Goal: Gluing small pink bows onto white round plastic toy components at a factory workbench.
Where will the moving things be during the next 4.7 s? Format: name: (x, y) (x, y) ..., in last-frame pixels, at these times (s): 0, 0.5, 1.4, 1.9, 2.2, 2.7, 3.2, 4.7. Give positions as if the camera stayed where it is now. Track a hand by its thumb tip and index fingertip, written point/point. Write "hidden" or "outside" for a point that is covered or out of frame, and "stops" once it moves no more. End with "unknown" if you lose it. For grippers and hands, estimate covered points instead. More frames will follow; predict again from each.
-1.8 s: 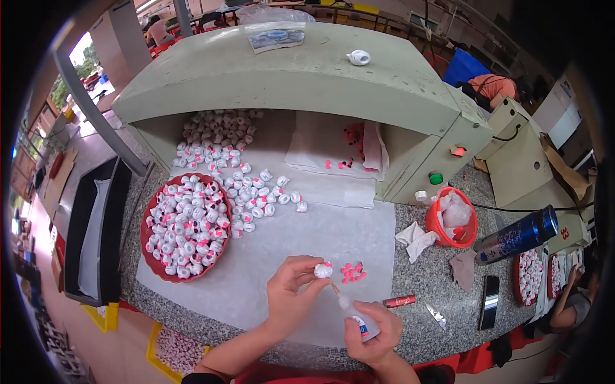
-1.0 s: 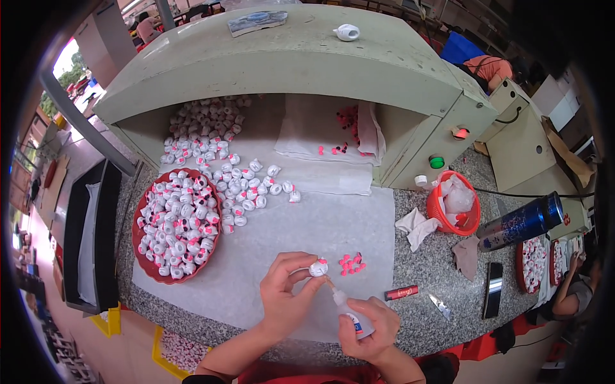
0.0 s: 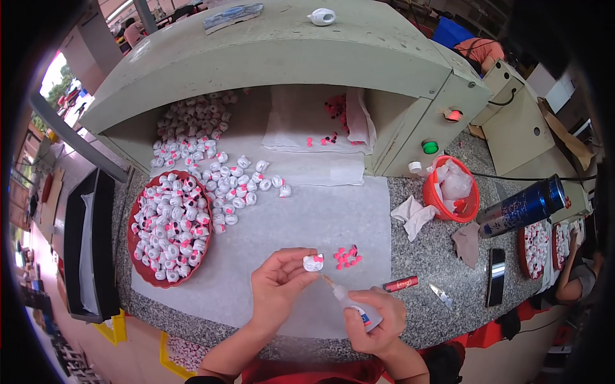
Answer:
small white glue bottle: (359, 310) (360, 309) (349, 246) (366, 246) (382, 264) (367, 271) (365, 276) (366, 269)
white round toy head: (313, 263) (310, 262) (300, 251) (307, 252) (319, 260) (326, 268) (325, 270) (330, 272)
small pink bow: hidden hidden hidden hidden (352, 263) (327, 275) (330, 271) hidden
left hand: (314, 274)/(307, 252) (312, 274)/(304, 251) (303, 262)/(294, 239) (310, 264)/(302, 240) (319, 270)/(314, 248) (322, 276)/(321, 260) (321, 281)/(324, 260) (329, 284)/(330, 263)
right hand: (348, 305)/(357, 290) (350, 304)/(359, 289) (345, 251)/(348, 241) (363, 246)/(365, 238) (354, 269)/(352, 260) (333, 278)/(341, 271) (332, 277)/(338, 267) (336, 276)/(338, 264)

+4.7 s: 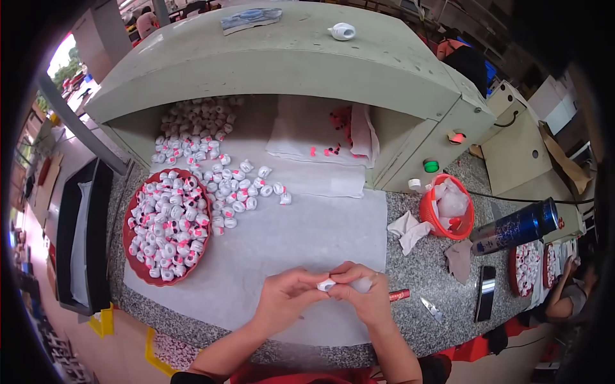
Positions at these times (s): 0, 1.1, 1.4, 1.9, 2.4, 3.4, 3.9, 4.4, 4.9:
small white glue bottle: (361, 284) (367, 277) (358, 280) (370, 302) (347, 317) (342, 320) (344, 321) (347, 319) (351, 316)
left hand: (325, 296)/(327, 277) (232, 231)/(234, 220) (233, 233)/(234, 227) (310, 284)/(310, 260) (304, 284)/(300, 261) (301, 284)/(299, 265) (301, 284)/(300, 264) (302, 285)/(299, 261) (299, 284)/(297, 258)
right hand: (332, 289)/(334, 278) (344, 275)/(353, 258) (342, 281)/(351, 264) (358, 307)/(370, 284) (335, 319)/(345, 304) (328, 317)/(338, 303) (331, 318)/(340, 304) unknown

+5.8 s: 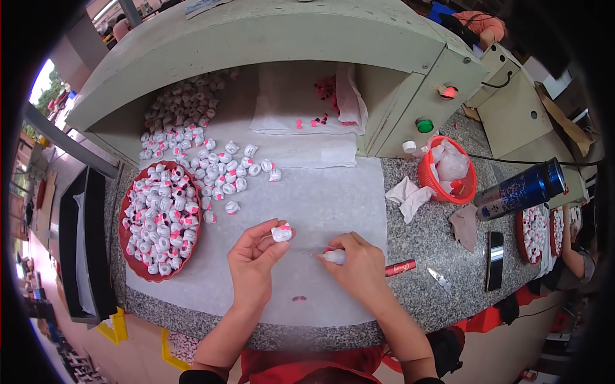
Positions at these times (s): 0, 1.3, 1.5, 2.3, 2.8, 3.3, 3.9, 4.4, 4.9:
small white glue bottle: (335, 257) (350, 270) (349, 270) (355, 259) (354, 256) (370, 251) (355, 254) (363, 243) (348, 294)
white round toy head: (282, 233) (313, 259) (313, 259) (319, 267) (318, 261) (233, 225) hidden hidden hidden
white round toy head: (232, 207) (232, 207) (232, 207) (232, 207) (232, 207) (232, 207) (268, 225) (298, 239) (298, 248)
left hand: (287, 247)/(278, 222) (311, 268)/(312, 249) (311, 268)/(311, 250) (315, 277)/(312, 255) (315, 271)/(314, 253) (235, 236)/(229, 221) (233, 220)/(233, 203) (300, 250)/(303, 228) (303, 258)/(294, 237)
right hand: (337, 252)/(340, 247) (321, 265)/(325, 253) (321, 265)/(325, 254) (326, 271)/(326, 258) (324, 265)/(323, 255) (336, 250)/(340, 247) (332, 258)/(337, 248) (354, 257)/(362, 232) (333, 291)/(342, 277)

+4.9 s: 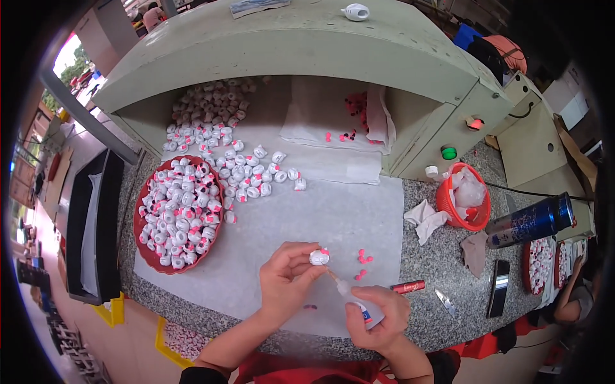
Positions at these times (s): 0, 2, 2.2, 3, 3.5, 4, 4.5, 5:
small white glue bottle: (363, 306) (365, 302) (366, 301) (387, 270) (309, 313) (375, 280) (371, 278) (368, 281)
white round toy head: (319, 257) hidden (320, 258) (312, 252) (286, 229) (328, 261) (334, 265) (333, 267)
small pink bow: (309, 307) (309, 307) (309, 307) (309, 307) (320, 293) (334, 273) stops
right hand: (349, 302)/(360, 290) (355, 299)/(360, 286) (355, 297)/(361, 285) (379, 276)/(382, 261) (314, 310)/(312, 303) (341, 279)/(345, 272) (340, 273)/(345, 265) (339, 276)/(342, 263)

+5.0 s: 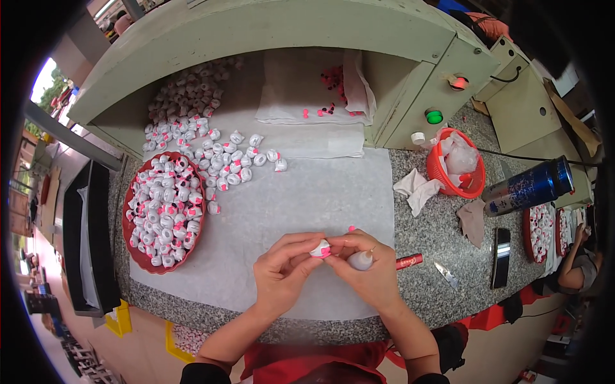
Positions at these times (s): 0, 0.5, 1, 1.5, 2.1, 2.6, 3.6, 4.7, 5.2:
small white glue bottle: (360, 260) (362, 259) (364, 263) (364, 263) (361, 260) (362, 262) (360, 262) (359, 251) (420, 236)
white round toy head: (320, 249) (322, 251) (325, 253) (324, 254) (323, 251) (323, 252) (322, 252) (319, 253) (194, 212)
left hand: (317, 261)/(318, 240) (320, 261)/(321, 243) (318, 265)/(322, 241) (316, 265)/(323, 244) (316, 263)/(321, 240) (316, 262)/(323, 239) (314, 262)/(321, 240) (319, 262)/(318, 244) (197, 220)/(186, 202)
right hand: (329, 258)/(331, 243) (331, 260)/(333, 247) (332, 260)/(335, 248) (333, 260)/(337, 250) (330, 257)/(335, 251) (332, 260)/(335, 249) (330, 259)/(335, 252) (326, 256)/(326, 248) (395, 225)/(386, 220)

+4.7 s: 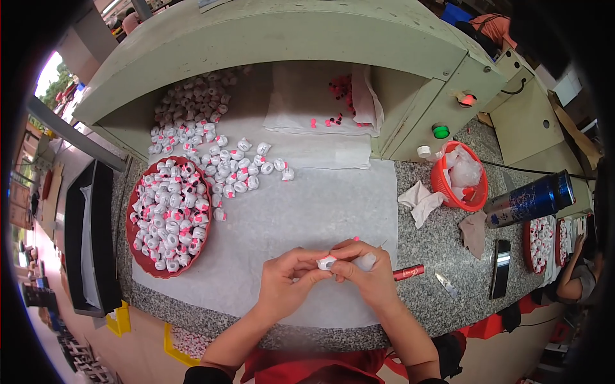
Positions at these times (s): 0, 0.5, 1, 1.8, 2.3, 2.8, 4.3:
small white glue bottle: (365, 262) (425, 249) (428, 266) (469, 293) (470, 294) (502, 307) (358, 297)
white round toy head: (327, 263) (204, 218) hidden hidden hidden hidden hidden
grayish-brown rag: (473, 233) (473, 233) (473, 233) (487, 238) (497, 291) (474, 270) (453, 250)
left hand: (326, 272)/(326, 254) (207, 227)/(197, 208) (186, 208)/(181, 192) (456, 238)/(466, 227) (479, 278)/(484, 273) (452, 253)/(472, 230) (312, 260)/(306, 241)
right hand: (333, 266)/(334, 259) (401, 238)/(393, 232) (410, 250)/(405, 231) (460, 282)/(470, 262) (460, 287)/(463, 274) (488, 294)/(506, 262) (345, 294)/(355, 276)

